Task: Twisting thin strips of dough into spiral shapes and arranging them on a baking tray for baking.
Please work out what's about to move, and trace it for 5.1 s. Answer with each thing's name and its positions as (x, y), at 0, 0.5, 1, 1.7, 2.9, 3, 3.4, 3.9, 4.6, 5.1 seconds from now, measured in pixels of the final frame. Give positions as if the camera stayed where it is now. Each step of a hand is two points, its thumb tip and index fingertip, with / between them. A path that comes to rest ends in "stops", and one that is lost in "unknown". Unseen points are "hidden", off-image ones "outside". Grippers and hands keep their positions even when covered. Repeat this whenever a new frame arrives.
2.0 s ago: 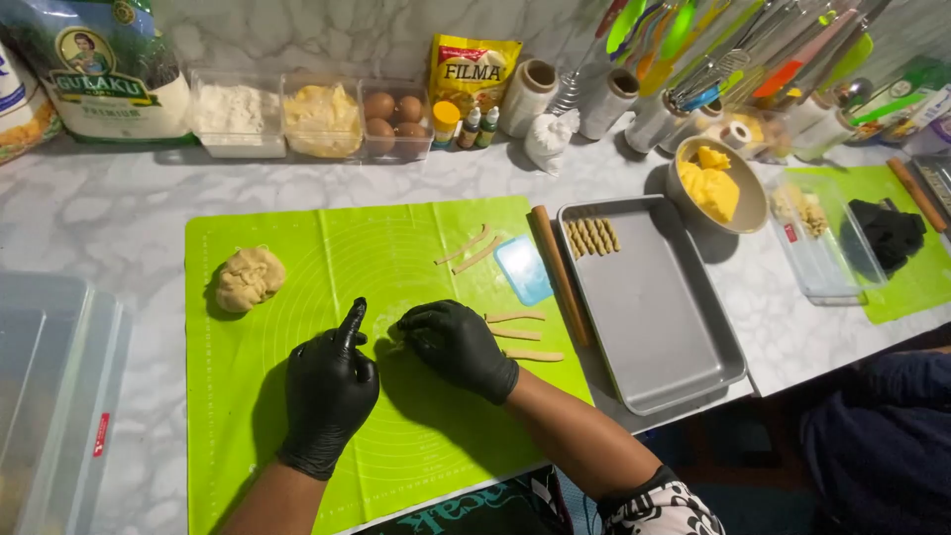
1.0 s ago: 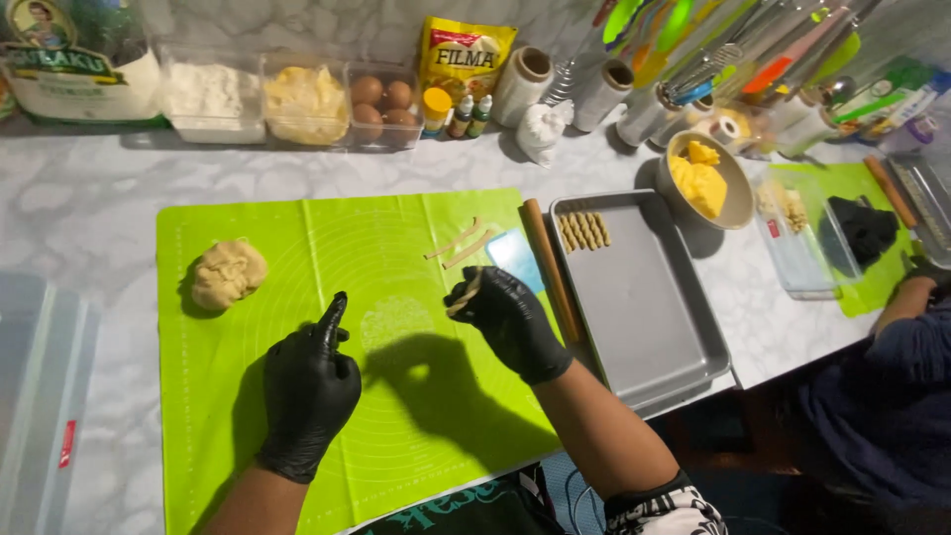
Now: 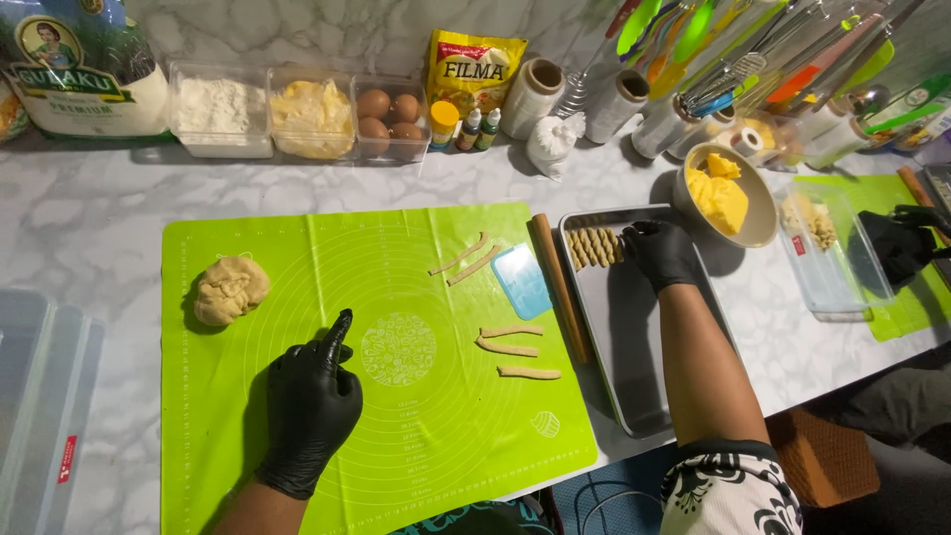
thin dough strip: (459, 257) (459, 257) (459, 257) (459, 257) (459, 257) (458, 262) (443, 283) (383, 349) (391, 345) (396, 345)
left hand: (335, 374)/(350, 313) (337, 375)/(354, 316) (337, 376)/(355, 313) (337, 377)/(355, 314) (335, 381)/(349, 321) (334, 380)/(348, 319) (325, 377)/(326, 312) (300, 373)/(301, 313) (352, 356)/(347, 351) (357, 349)/(353, 346)
right hand: (626, 231)/(629, 240) (631, 243)/(632, 242) (623, 234)/(630, 236) (628, 243)/(631, 245) (483, 243)/(485, 240) (484, 244)/(486, 239) (453, 273)/(451, 265) (438, 342)/(432, 327) (427, 342)/(433, 339) (438, 339)/(435, 338)

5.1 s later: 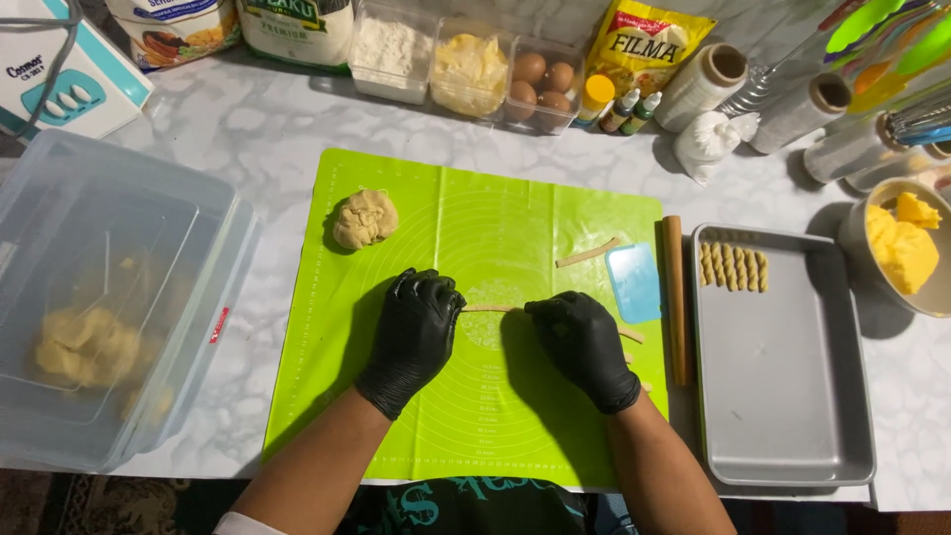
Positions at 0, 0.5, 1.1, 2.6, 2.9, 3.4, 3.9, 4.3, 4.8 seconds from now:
thin dough strip: (492, 309) (491, 313) (477, 313) (453, 293) (447, 297) (451, 312) (463, 315) (471, 316) (479, 318)
left hand: (456, 303)/(453, 299) (453, 316)/(466, 300) (465, 314)/(467, 301) (444, 309)/(454, 285) (442, 309)/(452, 289) (434, 317)/(452, 293) stops
right hand: (533, 315)/(531, 313) (526, 322)/(529, 311) (494, 326)/(493, 313) (446, 315)/(445, 309) (445, 312)/(446, 312) (457, 317)/(455, 317) (479, 319)/(477, 317) (503, 322)/(498, 318) (518, 321)/(516, 317)

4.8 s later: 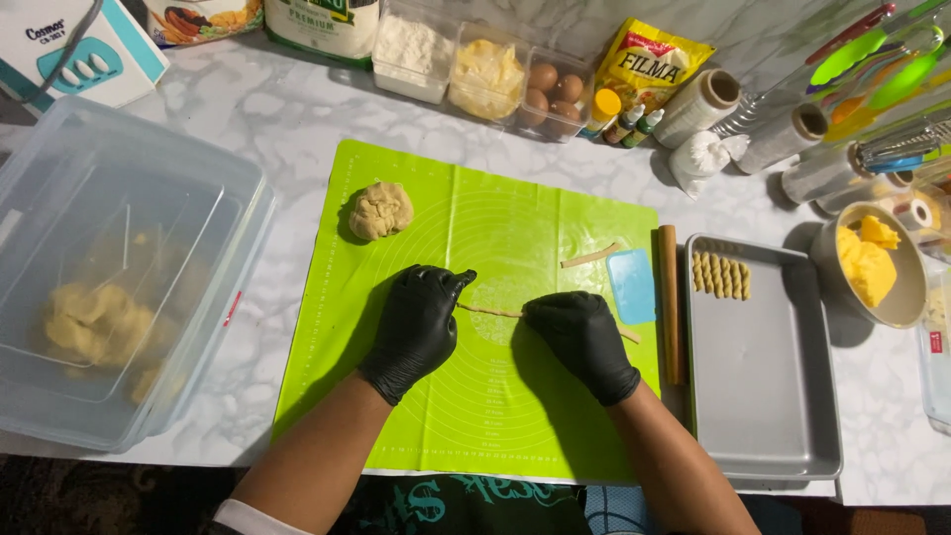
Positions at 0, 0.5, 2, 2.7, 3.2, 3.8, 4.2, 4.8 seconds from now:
thin dough strip: (490, 312) (497, 312) (510, 319) (511, 316) (508, 316) (504, 325) (506, 320) (514, 319)
left hand: (444, 307)/(459, 288) (445, 310)/(460, 287) (503, 354)/(508, 292) (499, 364)/(509, 303) (497, 363)/(506, 300) (497, 378)/(498, 313) (485, 348)/(491, 280) (488, 343)/(489, 276)
right hand: (526, 317)/(523, 313) (536, 318)/(535, 313) (508, 354)/(521, 298) (512, 368)/(513, 314) (511, 367)/(517, 311) (500, 377)/(506, 325) (522, 361)/(529, 304) (529, 354)/(544, 298)

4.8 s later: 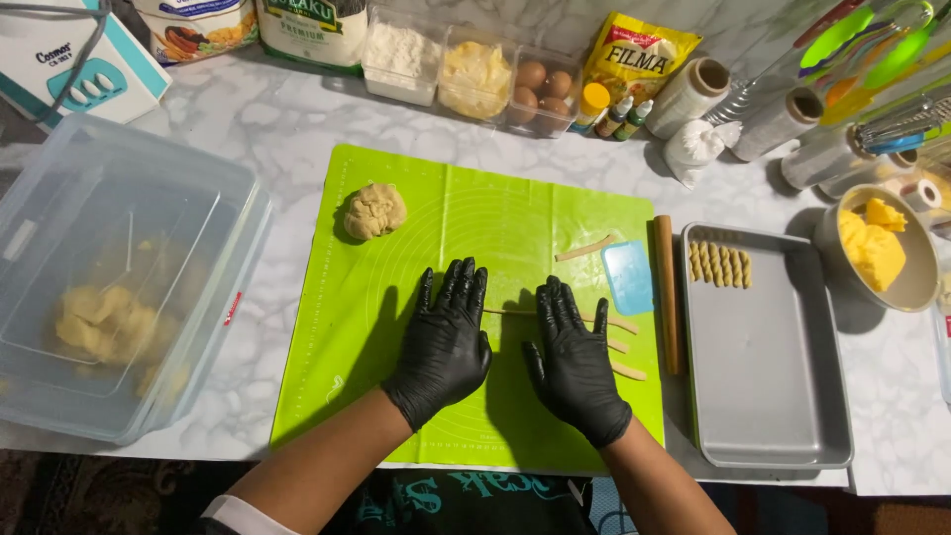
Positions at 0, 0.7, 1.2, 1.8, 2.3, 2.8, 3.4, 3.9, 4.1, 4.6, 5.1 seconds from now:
left hand: (483, 337)/(482, 271) (485, 380)/(488, 316) (458, 326)/(464, 287) (465, 283)/(465, 283) (446, 313)/(471, 266) (445, 347)/(468, 292) (445, 348)/(463, 291) (444, 351)/(461, 297) (450, 363)/(467, 310) (445, 345)/(453, 291) (448, 316)/(451, 306)
right hand: (525, 346)/(538, 291) (508, 391)/(522, 327) (548, 335)/(546, 305) (541, 326)/(541, 323) (543, 372)/(542, 338) (544, 358)/(550, 318) (542, 359)/(540, 321) (545, 350)/(541, 312) (546, 335)/(544, 296) (552, 329)/(554, 291) (549, 306)/(549, 306)

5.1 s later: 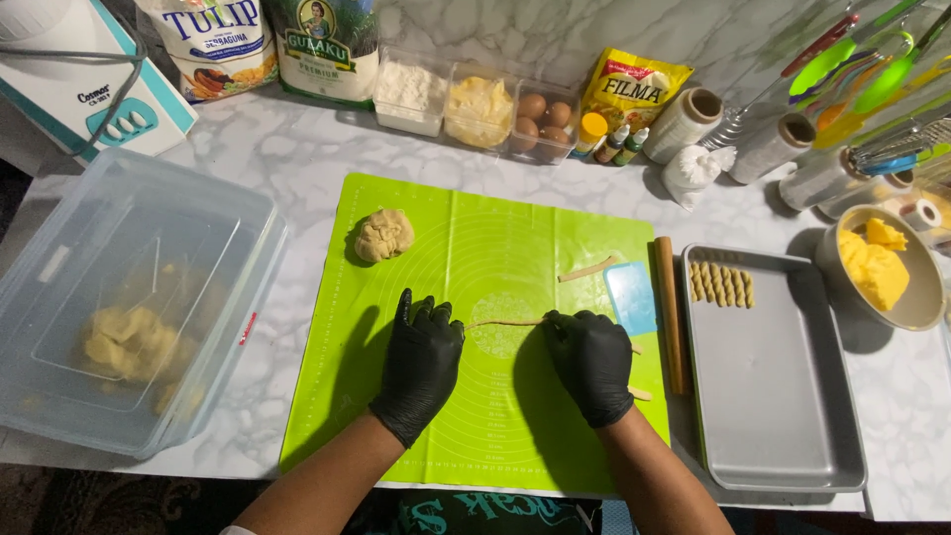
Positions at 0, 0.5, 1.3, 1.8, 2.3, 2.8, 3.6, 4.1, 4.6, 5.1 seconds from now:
left hand: (453, 335)/(456, 324) (477, 331)/(467, 336) (503, 325)/(509, 296) (521, 314)/(530, 279) (500, 310)/(506, 295) (493, 314)/(502, 296) (504, 313)/(507, 300) (497, 314)/(503, 304) (494, 313)/(497, 308) (490, 312)/(487, 312)
right hand: (552, 324)/(552, 325) (533, 325)/(536, 316) (502, 328)/(508, 319) (512, 311)/(495, 325) (519, 313)/(507, 314) (527, 311)/(509, 310) (530, 313)/(513, 311) (521, 317)/(511, 310) (510, 327)/(509, 309) (506, 326)/(503, 314)

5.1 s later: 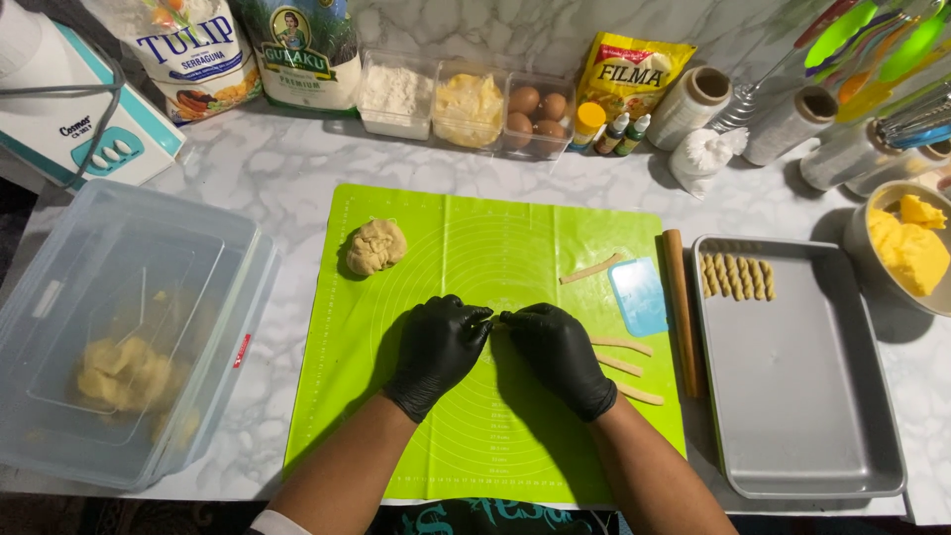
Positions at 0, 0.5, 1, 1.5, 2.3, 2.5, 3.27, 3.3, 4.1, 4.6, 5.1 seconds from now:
thin dough strip: (495, 318) (496, 325) (502, 325) (502, 324) (501, 324) (501, 325) (503, 326) (503, 326) (488, 325) (508, 307) (781, 302)
left hand: (488, 321)/(484, 320) (479, 329)/(480, 323) (479, 326)/(477, 325) (478, 326)/(476, 322) (476, 321)/(476, 316) (478, 320)/(477, 314) (482, 327)/(475, 330) (483, 327)/(475, 330) (448, 327)/(461, 288) (446, 335)/(462, 288) (451, 336)/(477, 286)
right hand: (506, 333)/(503, 321) (514, 335)/(512, 322) (524, 338)/(521, 326) (525, 341)/(520, 325) (531, 334)/(527, 318) (530, 331)/(526, 316) (530, 334)/(526, 318) (530, 334)/(526, 318) (484, 339)/(485, 312) (508, 312)/(509, 305) (799, 293)/(780, 284)

